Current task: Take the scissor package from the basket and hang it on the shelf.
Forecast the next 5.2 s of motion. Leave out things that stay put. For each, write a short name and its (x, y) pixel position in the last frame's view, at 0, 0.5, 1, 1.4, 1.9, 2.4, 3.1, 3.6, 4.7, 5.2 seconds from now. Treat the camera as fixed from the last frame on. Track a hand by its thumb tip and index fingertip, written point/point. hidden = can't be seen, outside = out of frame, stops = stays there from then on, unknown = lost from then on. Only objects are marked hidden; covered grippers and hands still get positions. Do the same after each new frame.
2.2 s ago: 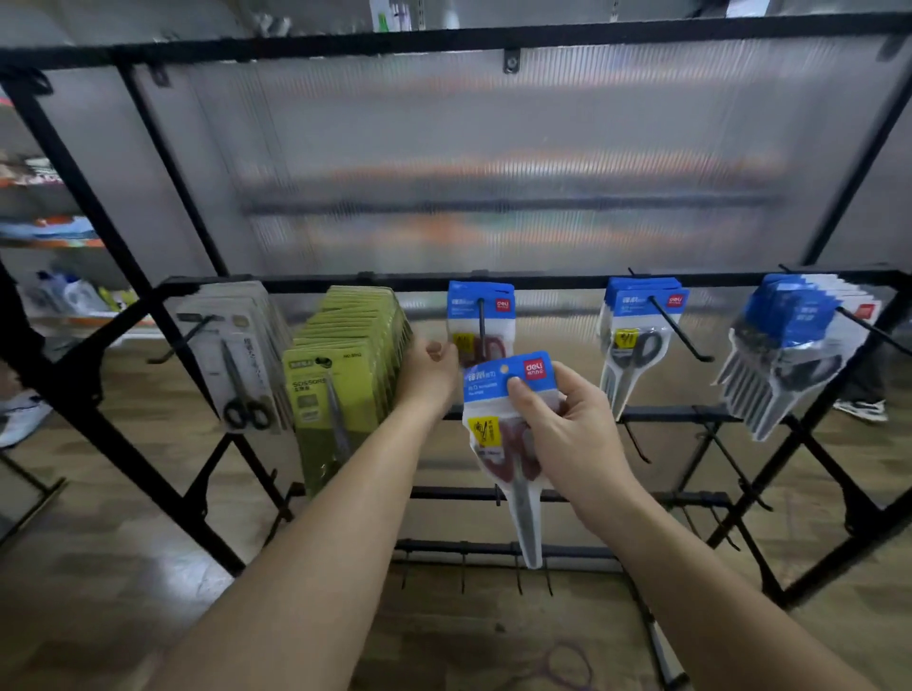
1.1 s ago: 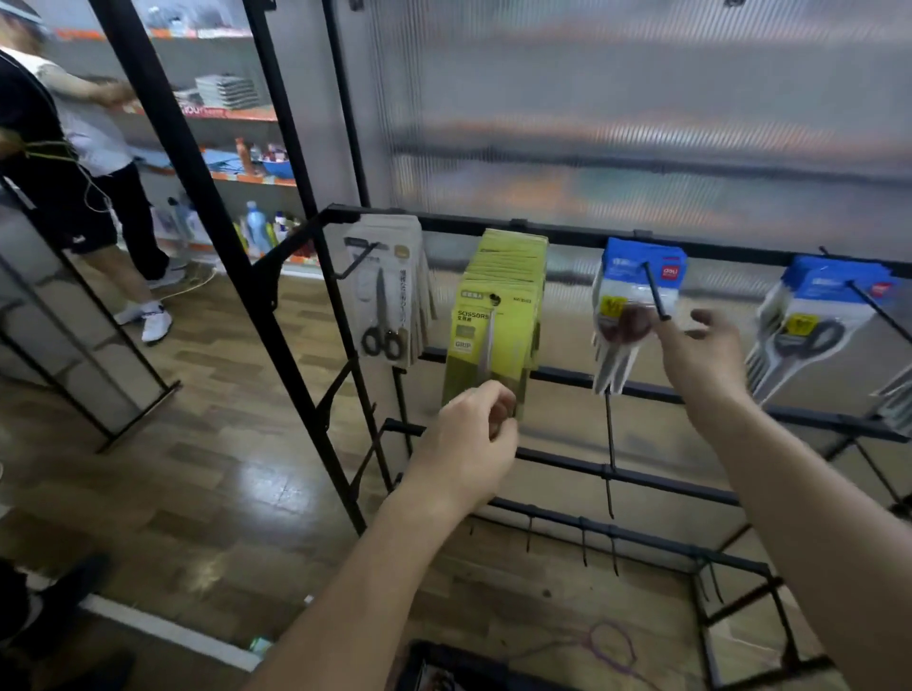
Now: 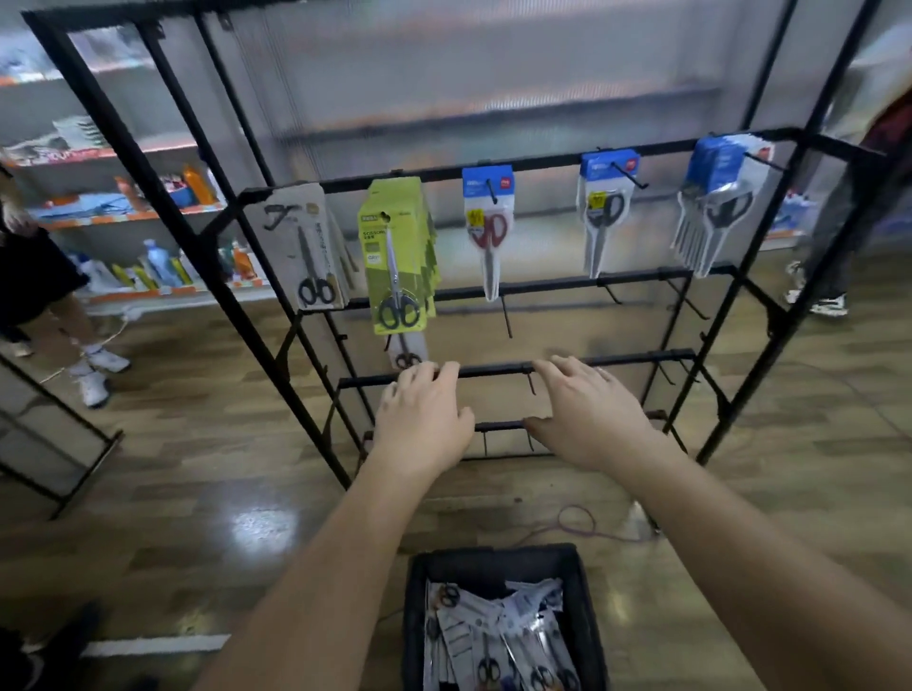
black scissors in white and orange pack: hidden hidden (487, 653) (487, 653) (487, 653) (487, 653) (487, 653) (493, 641) (491, 611) (510, 598)
left hand: (462, 399)/(454, 361) (429, 468)/(427, 431) (463, 546)/(457, 518) (476, 590)/(473, 571) (476, 628)/(477, 605) (476, 629)/(480, 598) (464, 601)/(463, 595) (459, 617)/(459, 607) (461, 606)/(460, 597) (463, 602)/(468, 596)
right hand: (523, 414)/(535, 363) (508, 480)/(527, 437) (518, 555)/(522, 528) (498, 607)/(500, 587) (501, 625)/(499, 614) (493, 623)/(488, 617) (482, 648)/(490, 607) (493, 614)/(494, 601) (487, 589)/(482, 590) (517, 580)/(507, 583)

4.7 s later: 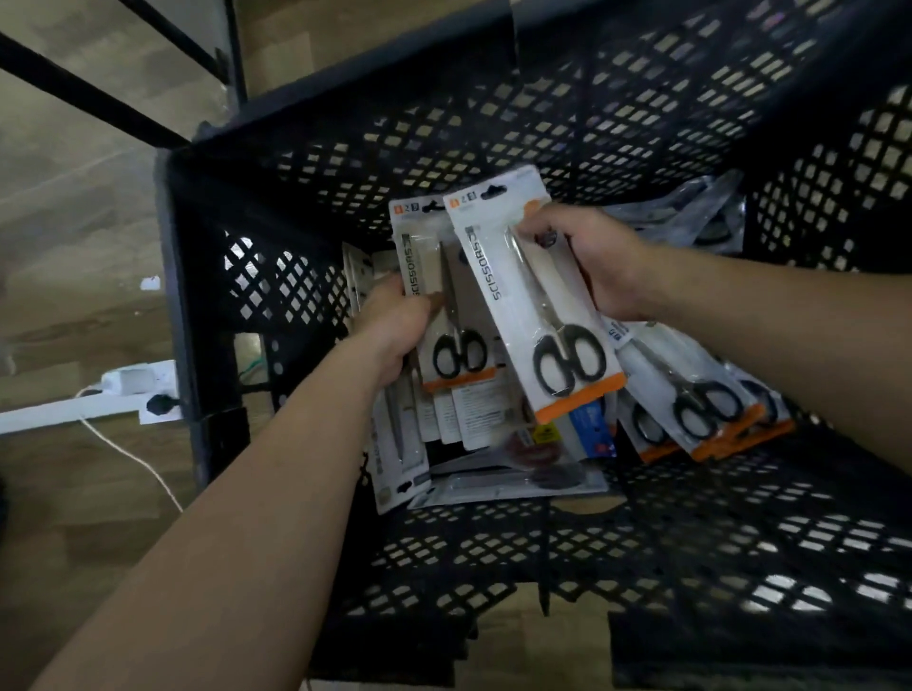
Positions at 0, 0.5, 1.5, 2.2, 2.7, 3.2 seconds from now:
black scissors in white and orange pack: (445, 295) (417, 274) hidden hidden hidden hidden
black scissors in white and orange pack: (534, 292) (681, 228) hidden hidden hidden hidden
left hand: (446, 295)/(442, 274) (392, 289)/(419, 261) unknown
right hand: (515, 234)/(500, 241) (733, 67)/(624, 144) unknown

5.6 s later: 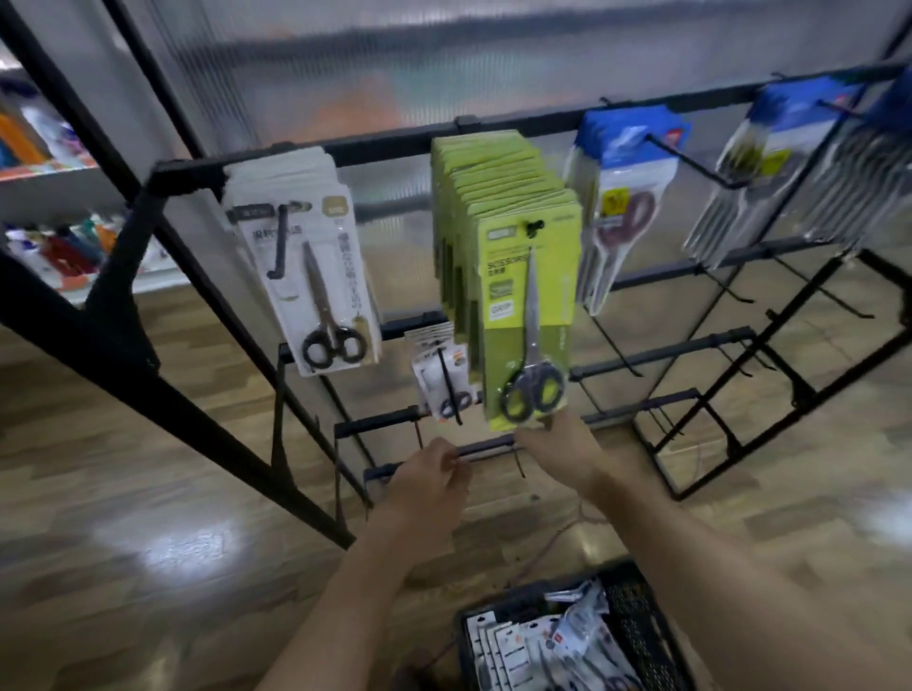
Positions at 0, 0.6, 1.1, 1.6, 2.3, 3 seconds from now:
large scissors in blue and white Deli pack: hidden hidden hidden hidden (581, 640) (582, 606)
left hand: (466, 458)/(464, 461) (837, 547)/(774, 477) (754, 642)/(709, 575) (725, 616)/(684, 556) (558, 638)/(546, 614) (551, 625)/(548, 608)
right hand: (521, 438)/(526, 431) outside outside/(868, 596) (790, 617)/(764, 549) (592, 631)/(581, 623) (586, 624)/(582, 614)

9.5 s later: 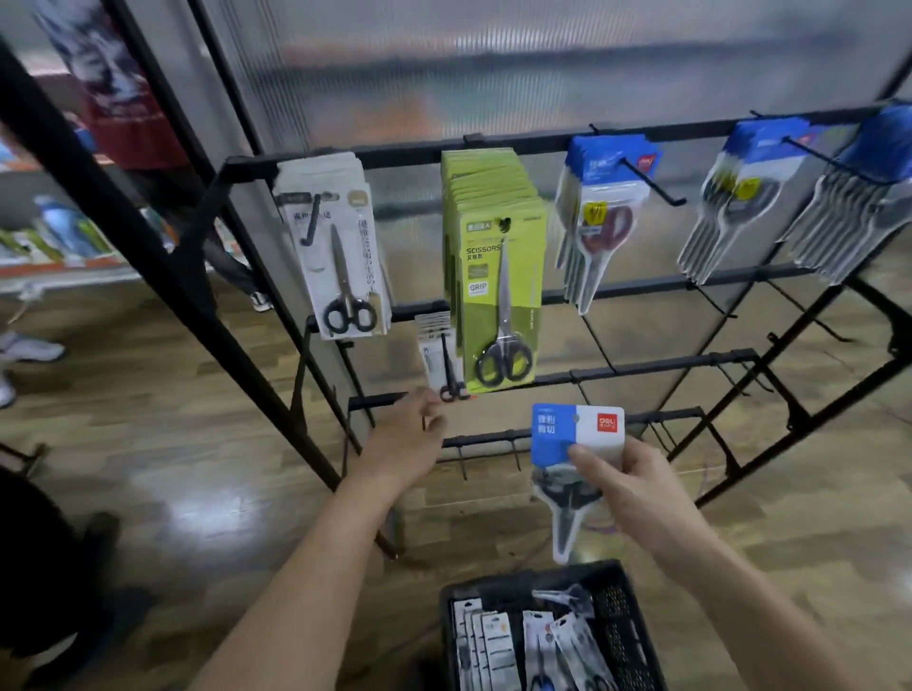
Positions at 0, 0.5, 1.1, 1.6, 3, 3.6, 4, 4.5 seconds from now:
large scissors in blue and white Deli pack: (573, 474) (785, 501) outside outside outside outside stops
left hand: (442, 414)/(445, 402) (644, 534)/(617, 472) (836, 489)/(805, 433) outside/(890, 326) (903, 338)/(868, 306) (724, 421)/(687, 383) (576, 548)/(551, 502) (550, 648)/(533, 621)
right hand: (572, 448)/(566, 454) (828, 464)/(802, 468) outside outside outside (805, 406)/(778, 360) (668, 561)/(653, 506) (604, 643)/(601, 618)

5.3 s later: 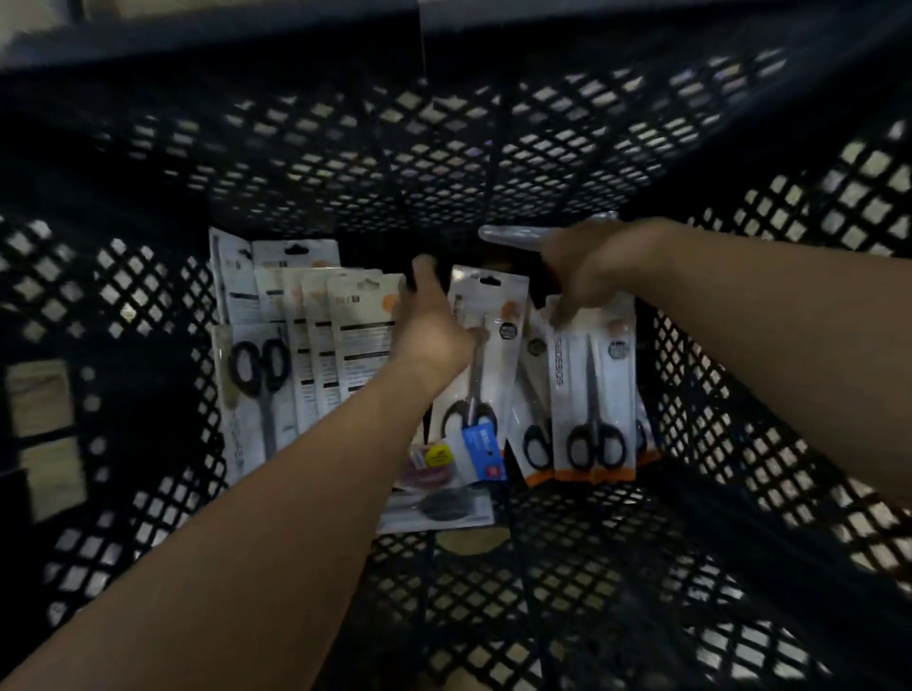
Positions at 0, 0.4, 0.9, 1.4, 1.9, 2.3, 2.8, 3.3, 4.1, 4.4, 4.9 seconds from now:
black scissors in white and orange pack: (479, 363) (438, 359) hidden hidden hidden hidden hidden hidden hidden hidden hidden
black scissors in white and orange pack: (593, 388) (635, 398) hidden hidden hidden hidden hidden hidden hidden hidden hidden
left hand: (489, 327)/(437, 268) (427, 294)/(423, 284) unknown
right hand: (553, 325)/(560, 291) (612, 328)/(587, 308) unknown

